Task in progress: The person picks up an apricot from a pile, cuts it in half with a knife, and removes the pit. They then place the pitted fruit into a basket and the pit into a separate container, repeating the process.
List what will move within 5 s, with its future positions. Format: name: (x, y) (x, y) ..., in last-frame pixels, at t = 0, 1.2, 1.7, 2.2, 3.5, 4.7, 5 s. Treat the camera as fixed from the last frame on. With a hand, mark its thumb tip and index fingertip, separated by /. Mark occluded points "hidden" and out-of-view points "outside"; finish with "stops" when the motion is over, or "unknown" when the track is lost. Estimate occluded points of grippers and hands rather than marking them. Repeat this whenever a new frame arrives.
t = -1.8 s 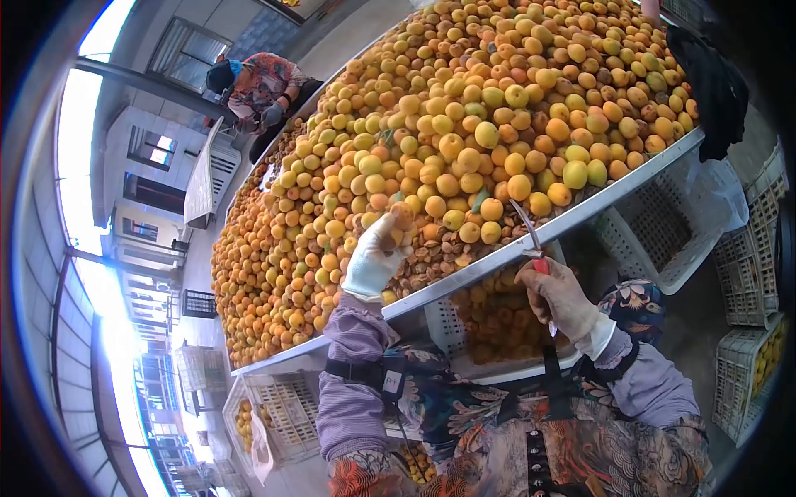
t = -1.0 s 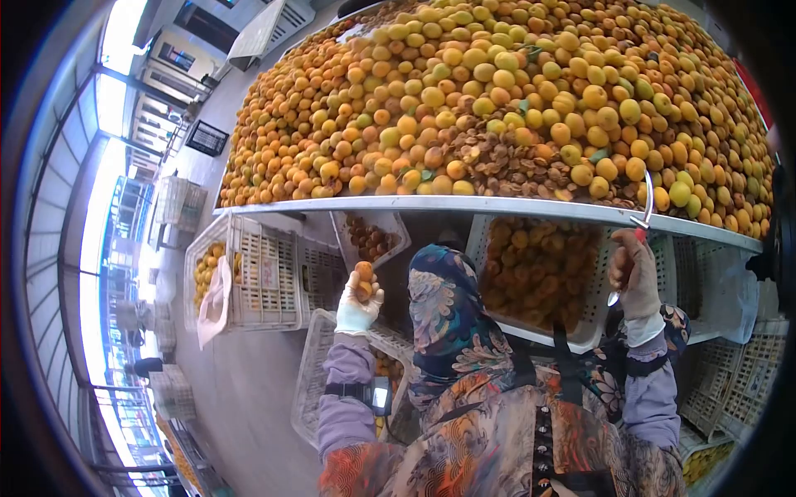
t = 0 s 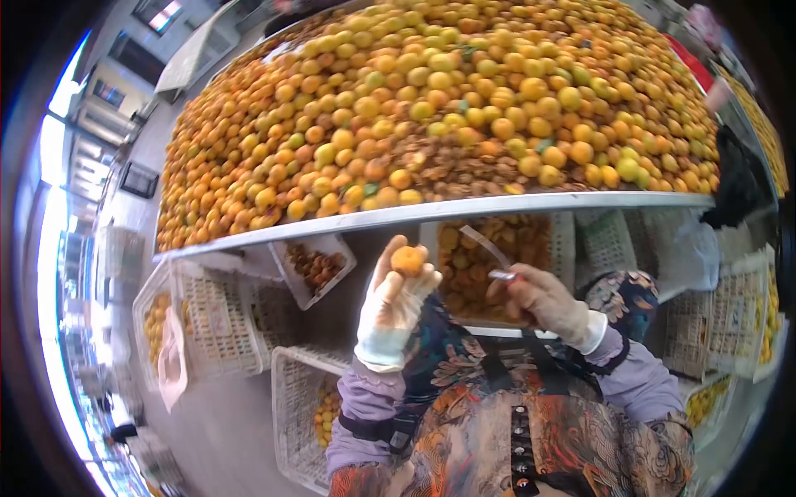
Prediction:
red-handled pitting knife: (507, 277) (563, 303) (555, 301) (548, 300) (543, 302) (557, 299) (550, 298)
orange apricot: (407, 260) (525, 275) (538, 278) (542, 275) (536, 277) (550, 280) (547, 279)
left hand: (390, 277)/(400, 243) (514, 283)/(523, 254) (533, 284)/(544, 260) (540, 272)/(549, 262) (526, 270)/(545, 279) (538, 272)/(548, 258) (551, 281)/(537, 248)
right hand: (512, 280)/(501, 286) (562, 308)/(554, 327) (553, 306)/(543, 324) (544, 309)/(533, 318) (542, 305)/(530, 313) (554, 305)/(541, 316) (547, 301)/(534, 304)

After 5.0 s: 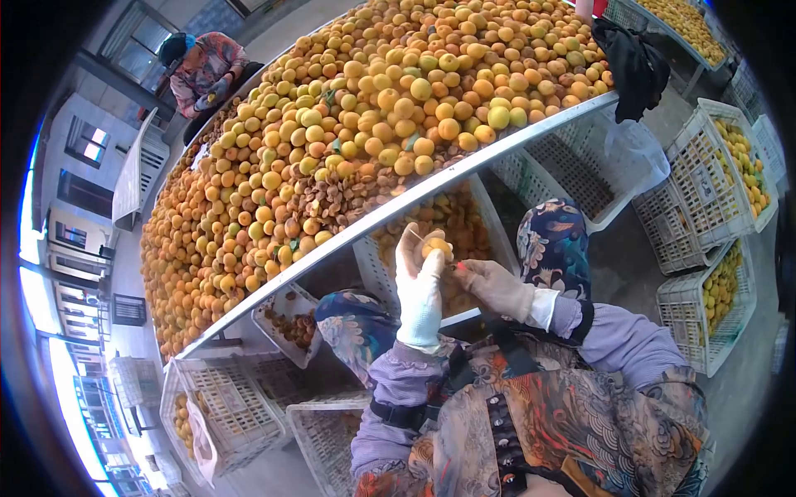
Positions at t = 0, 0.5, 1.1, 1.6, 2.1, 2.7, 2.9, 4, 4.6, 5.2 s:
red-handled pitting knife: (459, 266) (444, 268) (447, 275) (460, 270) (456, 270) (458, 271) (455, 266) (442, 264) (448, 270) (442, 279)
left hand: (436, 251)/(419, 229) (417, 245)/(415, 230) (420, 250)/(419, 234) (431, 253)/(434, 241) (422, 252)/(439, 250) (426, 249)/(446, 252) (421, 246)/(448, 253) (418, 246)/(433, 240) (423, 246)/(445, 252) (416, 248)/(442, 248)
right hand: (453, 269)/(450, 278) (448, 268)/(444, 292) (448, 272)/(449, 295) (456, 274)/(463, 297) (452, 272)/(457, 292) (455, 272)/(458, 291) (453, 271)/(456, 289) (444, 264)/(448, 286) (447, 268)/(447, 288) (449, 271)/(446, 300)

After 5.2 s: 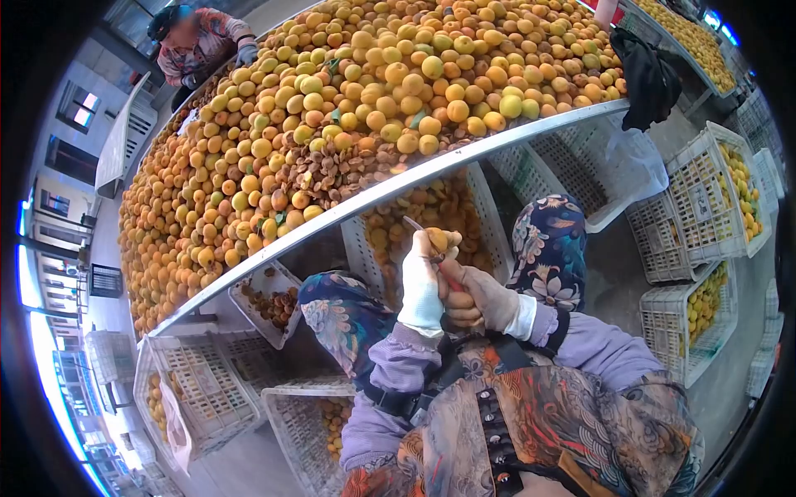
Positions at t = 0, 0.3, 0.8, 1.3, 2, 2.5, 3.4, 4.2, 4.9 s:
red-handled pitting knife: (443, 267) (450, 260) (443, 270) (477, 222) (461, 218) (447, 205) (462, 181) (515, 170) (465, 246)
orange apricot: (434, 241) (433, 239) (434, 242) (433, 247) (448, 254) (435, 255) (413, 257) (447, 263) (466, 288)
left hand: (417, 232)/(444, 234) (418, 236)/(441, 237) (413, 238)/(447, 241) (442, 251)/(429, 230) (467, 253)/(445, 235) (418, 220)/(431, 231) (384, 238)/(425, 245) (416, 232)/(458, 250) (451, 260)/(478, 272)
right hand: (451, 259)/(446, 290) (443, 264)/(439, 274) (455, 256)/(452, 296) (475, 229)/(461, 253) (452, 220)/(446, 228) (434, 209)/(434, 216) (447, 192)/(443, 202) (501, 168)/(491, 219) (438, 260)/(453, 267)

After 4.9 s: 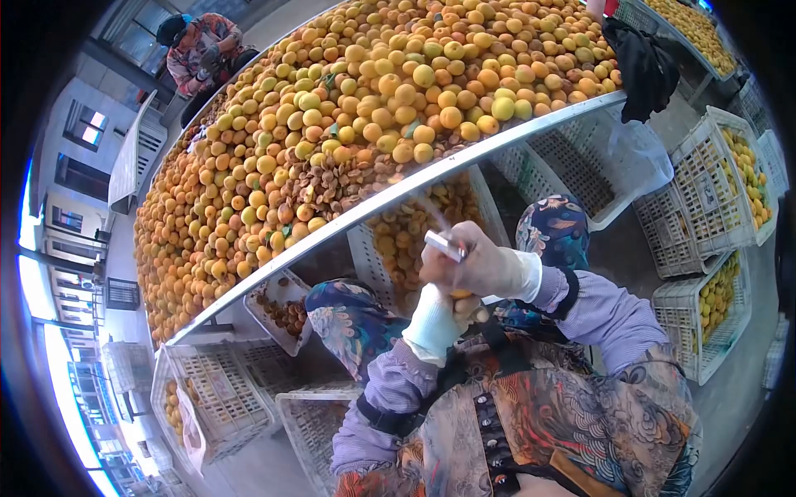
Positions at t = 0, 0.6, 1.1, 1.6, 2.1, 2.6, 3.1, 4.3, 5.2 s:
red-handled pitting knife: (450, 252) (472, 207) (475, 191) (471, 199) (468, 199) (473, 199) (467, 212) (471, 211) (458, 218)
orange apricot: (460, 292) (462, 282) (456, 275) (458, 278) (455, 281) (442, 274) (451, 278) (468, 289) (456, 299)
left hand: (445, 265)/(472, 276) (436, 258)/(471, 271) (435, 254)/(458, 258) (435, 246)/(455, 258) (431, 252)/(454, 262) (415, 252)/(451, 263) (427, 252)/(463, 263) (454, 260)/(484, 284) (445, 275)/(471, 291)
right hand: (423, 266)/(440, 273) (452, 208)/(462, 243) (456, 193)/(452, 213) (446, 199)/(449, 227) (448, 197)/(449, 223) (448, 195)/(450, 223) (437, 208)/(440, 230) (448, 221)/(457, 249) (440, 229)/(455, 260)

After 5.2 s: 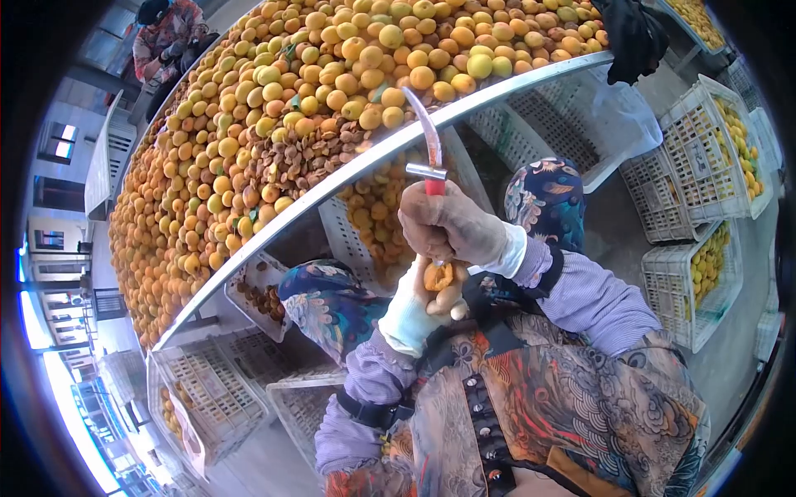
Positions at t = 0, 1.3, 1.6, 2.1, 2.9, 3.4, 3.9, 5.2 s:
red-handled pitting knife: (434, 186) (449, 175) (432, 192) (457, 127) (491, 105) (497, 88) (547, 62) (450, 138)
orange apricot: (438, 276) (447, 267) (445, 278) (405, 222) (357, 213) hidden hidden hidden
left hand: (424, 250)/(454, 267) (428, 243)/(457, 248) (447, 279)/(450, 261) (378, 202)/(415, 211) (373, 203)/(371, 204) (508, 260)/(498, 209) (564, 254)/(552, 232) (289, 150)/(313, 140)
right hand: (412, 200)/(433, 235) (426, 179)/(435, 216) (416, 196)/(433, 230) (432, 128)/(429, 161) (472, 95)/(468, 120) (490, 57)/(489, 79) (516, 48)/(506, 71) (429, 148)/(437, 165)

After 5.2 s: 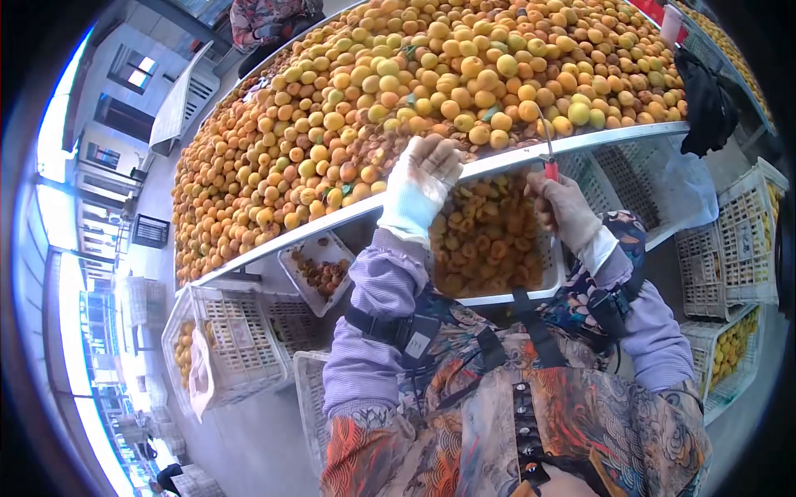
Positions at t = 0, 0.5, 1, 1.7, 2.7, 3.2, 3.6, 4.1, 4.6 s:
red-handled pitting knife: (551, 171) (519, 217) (479, 234) (469, 234) (582, 162) (572, 166) (538, 184) (532, 244) (531, 260)
yellow apricot: hidden hidden hidden hidden (476, 63) (466, 51) (480, 168) (491, 231) (489, 237)
left hand: (413, 140)/(436, 139) (409, 79)/(428, 80) (394, 91)/(399, 90) (473, 125)/(465, 118) (476, 58)/(456, 49) (471, 54)/(457, 46) (471, 169)/(470, 147) (483, 235)/(490, 203) (480, 243)/(492, 211)
right hand: (532, 175)/(535, 191) (504, 221)/(500, 236) (466, 242)/(461, 251) (451, 248)/(458, 241) (588, 142)/(563, 153) (572, 145)/(554, 156) (543, 181)/(528, 200) (533, 249)/(526, 271) (536, 255)/(524, 286)

